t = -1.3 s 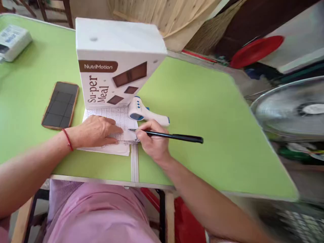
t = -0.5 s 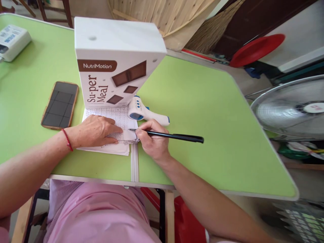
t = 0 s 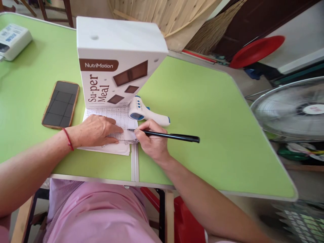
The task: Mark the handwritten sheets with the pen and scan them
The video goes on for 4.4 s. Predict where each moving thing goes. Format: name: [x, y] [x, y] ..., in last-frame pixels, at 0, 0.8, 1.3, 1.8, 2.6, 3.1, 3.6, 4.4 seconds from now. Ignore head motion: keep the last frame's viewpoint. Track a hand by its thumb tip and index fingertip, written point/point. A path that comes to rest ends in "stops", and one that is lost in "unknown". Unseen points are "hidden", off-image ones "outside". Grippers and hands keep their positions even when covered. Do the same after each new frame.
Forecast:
black pen: [164, 135] [169, 144] [130, 130] [116, 139] [115, 133] stops
white NutriMotion Super Meal box: [117, 66] [117, 66] [117, 66] [119, 68] [119, 72] [130, 85] stops
white and blue handheld scanner (infrared thermometer): [145, 112] [145, 112] [145, 112] [145, 112] [164, 103] [150, 136] [133, 134] [129, 136]
left hand: [115, 141]/[120, 133] [115, 139]/[118, 134] [98, 76]/[62, 47] [107, 99]/[90, 69] [110, 93]/[101, 82] [114, 96]/[107, 88] [119, 106]/[104, 94] [118, 105]/[105, 93]
right hand: [136, 129]/[139, 135] [148, 126]/[149, 125] [135, 131]/[132, 131] [128, 138]/[124, 139] [153, 114]/[163, 102] [139, 144]/[136, 131] [120, 139]/[121, 133] [119, 138]/[118, 133]

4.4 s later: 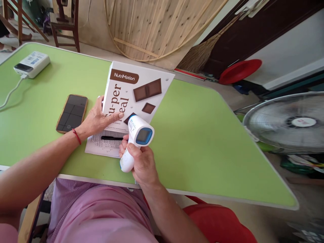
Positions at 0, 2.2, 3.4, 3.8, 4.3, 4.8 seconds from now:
black pen: [114, 138] [114, 138] [173, 133] [163, 141] stops
white NutriMotion Super Meal box: [135, 97] [121, 86] [122, 83] stops
white and blue handheld scanner (infrared thermometer): [136, 139] [142, 122] [146, 121] stops
left hand: [124, 114]/[112, 104] [105, 102]/[96, 85] [116, 141]/[123, 137] [118, 141]/[123, 139] stops
right hand: [126, 142]/[124, 139] [147, 128]/[141, 121] [143, 134]/[147, 132] [140, 136]/[141, 140] stops

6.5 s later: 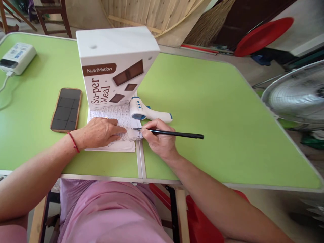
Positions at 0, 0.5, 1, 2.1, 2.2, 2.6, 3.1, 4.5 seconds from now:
black pen: [168, 132] [168, 133] [166, 132] [166, 122] [157, 114] [127, 129] [118, 136] [120, 131]
white NutriMotion Super Meal box: [114, 69] [114, 69] [114, 69] [114, 69] [114, 69] [114, 69] [112, 72] [119, 86]
white and blue handheld scanner (infrared thermometer): [146, 111] [146, 111] [146, 111] [146, 111] [146, 111] [146, 111] [146, 111] [158, 113]
left hand: [118, 136]/[124, 132] [118, 135]/[124, 132] [118, 135]/[124, 132] [114, 132]/[118, 133] [114, 131]/[117, 132] [91, 86]/[87, 89] [107, 97]/[91, 72] [109, 95]/[96, 88]
right hand: [142, 128]/[145, 133] [142, 129]/[144, 134] [141, 129]/[143, 133] [153, 124]/[154, 115] [147, 126]/[149, 118] [138, 128]/[133, 124] [128, 137]/[124, 134] [153, 116]/[159, 105]

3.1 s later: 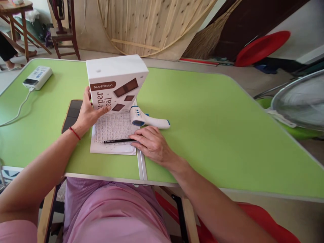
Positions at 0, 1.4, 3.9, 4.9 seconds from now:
white NutriMotion Super Meal box: [115, 86] [122, 97] hidden hidden
white and blue handheld scanner (infrared thermometer): [145, 119] [158, 120] [132, 109] [138, 111]
left hand: [111, 106]/[98, 86] [112, 105]/[102, 99] unknown
right hand: [131, 142]/[126, 139] [154, 123]/[159, 113] [125, 111]/[124, 113] [132, 112]/[130, 112]

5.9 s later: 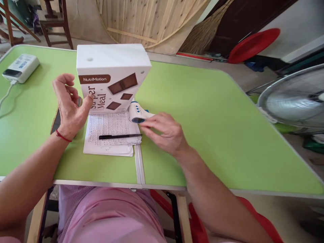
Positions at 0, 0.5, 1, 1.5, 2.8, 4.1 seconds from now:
black pen: [120, 136] [148, 107] [165, 136] [163, 138] [163, 138] [166, 138]
right hand: [141, 127]/[136, 125] [148, 125]/[148, 127] [136, 135]/[139, 137] [133, 136]/[138, 140] [135, 136]/[138, 140] [137, 135]/[141, 138]

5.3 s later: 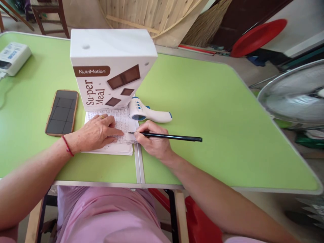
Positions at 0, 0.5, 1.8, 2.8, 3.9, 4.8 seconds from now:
black pen: [166, 136] [169, 134] [122, 140] [113, 135] stops
white NutriMotion Super Meal box: [110, 70] [110, 70] hidden [129, 89] [128, 86] [128, 84]
white and blue handheld scanner (infrared thermometer): [145, 112] [145, 112] [145, 112] [140, 136] [133, 134] [133, 133]
right hand: [136, 133]/[140, 137] [137, 131]/[141, 135] [134, 136]/[131, 135] [133, 148]/[137, 146] [125, 148]/[128, 146] [128, 147]/[128, 146]

